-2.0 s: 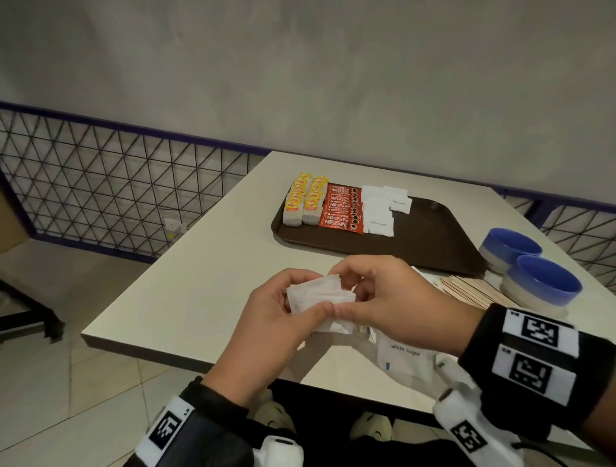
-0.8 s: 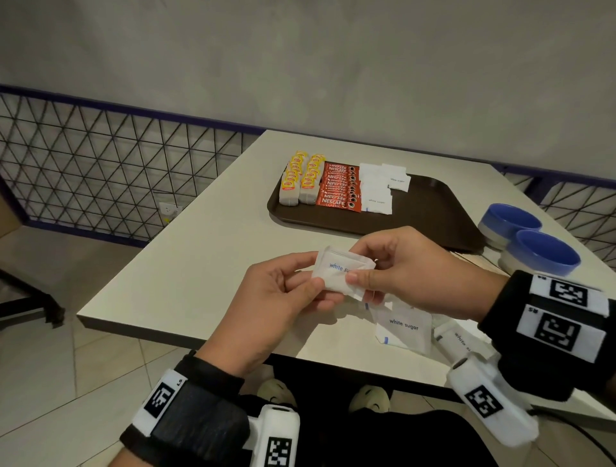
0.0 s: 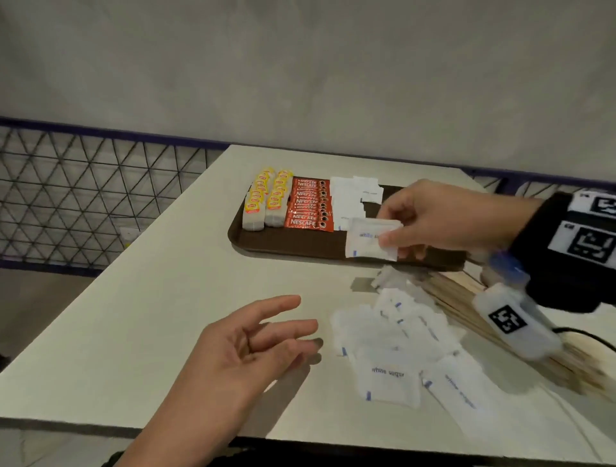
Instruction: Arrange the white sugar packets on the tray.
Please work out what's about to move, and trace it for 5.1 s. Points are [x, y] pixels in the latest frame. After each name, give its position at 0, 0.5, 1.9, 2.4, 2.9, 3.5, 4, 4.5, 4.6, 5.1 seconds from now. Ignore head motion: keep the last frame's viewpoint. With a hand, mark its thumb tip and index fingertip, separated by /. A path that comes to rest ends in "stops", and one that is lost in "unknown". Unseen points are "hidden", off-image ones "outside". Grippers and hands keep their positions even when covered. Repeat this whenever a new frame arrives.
white sugar packets: [372, 239] hidden hidden [374, 199] stops
white sugar packets: [387, 374] [387, 374] [387, 374] [387, 374] [387, 374] [379, 367] [374, 374] [364, 351] [366, 350] [360, 354]

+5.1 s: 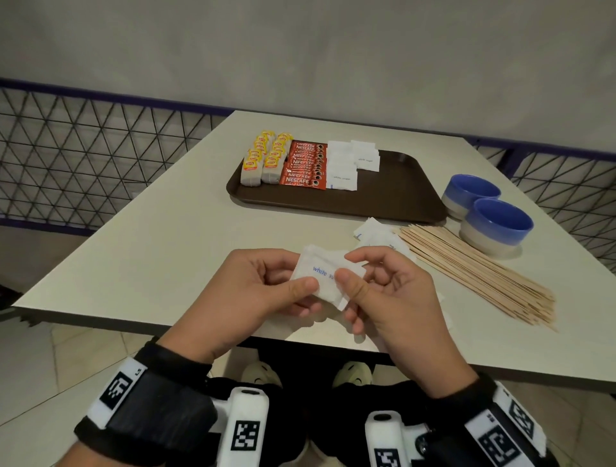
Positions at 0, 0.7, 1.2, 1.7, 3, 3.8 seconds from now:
left hand: [313, 286]/[323, 273] [308, 282]/[318, 270] [298, 265]/[311, 268] [309, 272]/[319, 272] [300, 274]/[320, 271] unknown
right hand: [339, 275]/[347, 260] [343, 277]/[342, 276] [346, 271]/[347, 269] [338, 279]/[347, 260] [337, 275]/[339, 271] unknown

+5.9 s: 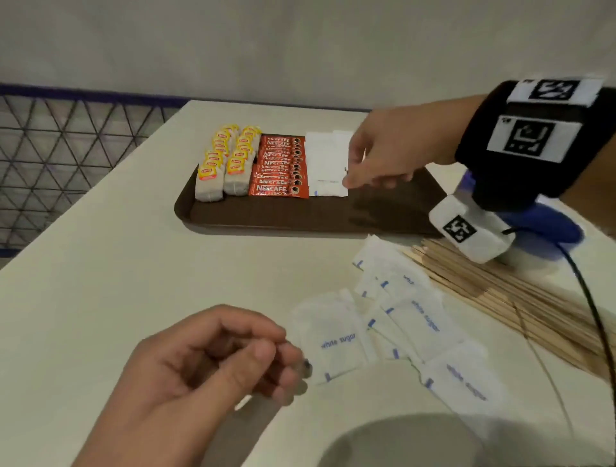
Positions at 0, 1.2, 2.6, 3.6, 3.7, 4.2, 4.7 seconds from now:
white sugar packets: [333, 337] [323, 293] [304, 307] hidden hidden hidden [360, 168]

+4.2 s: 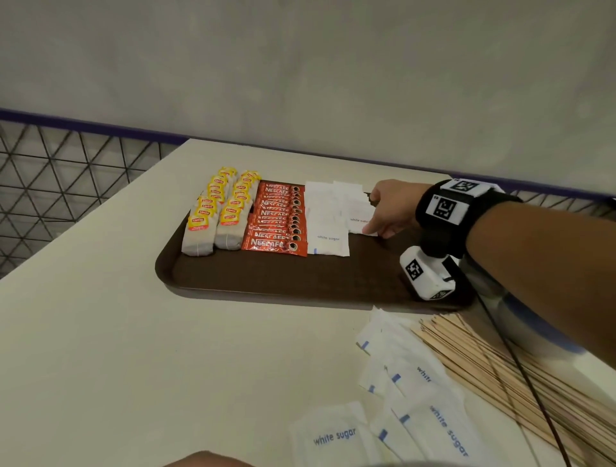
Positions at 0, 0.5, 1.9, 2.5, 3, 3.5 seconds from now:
white sugar packets: [443, 428] [443, 428] [467, 361] [450, 462] outside [339, 457]

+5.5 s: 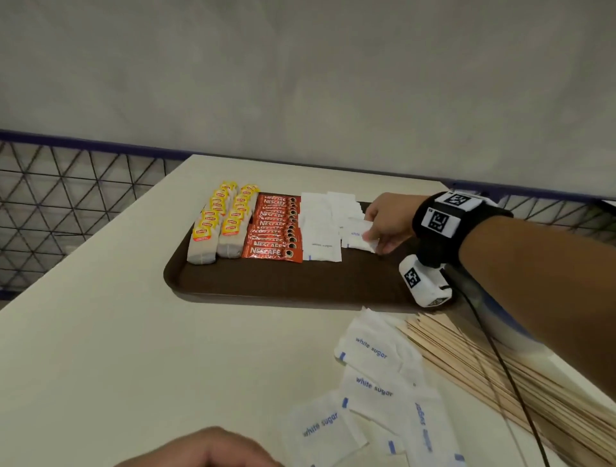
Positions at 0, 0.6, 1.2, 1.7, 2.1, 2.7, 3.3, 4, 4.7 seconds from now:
white sugar packets: [371, 348] [371, 348] [371, 348] [371, 348] [353, 361] [377, 419] outside outside outside

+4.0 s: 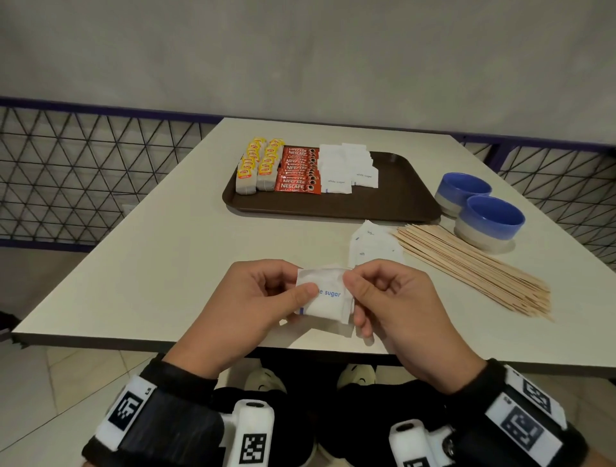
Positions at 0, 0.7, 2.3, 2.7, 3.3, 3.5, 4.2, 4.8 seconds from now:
white sugar packets: [324, 294] [320, 290] hidden hidden [366, 184] stops
white sugar packet: [330, 281] [330, 281] [330, 281] [330, 281] [330, 281] [330, 281] [331, 282] [319, 264]
white sugar packet: [410, 290] [410, 290] [410, 290] [410, 290] [410, 290] [410, 290] [417, 287] [368, 269]
left hand: [310, 287]/[315, 290] [304, 269]/[312, 289] unknown
right hand: [349, 277]/[345, 287] [336, 288]/[337, 300] unknown

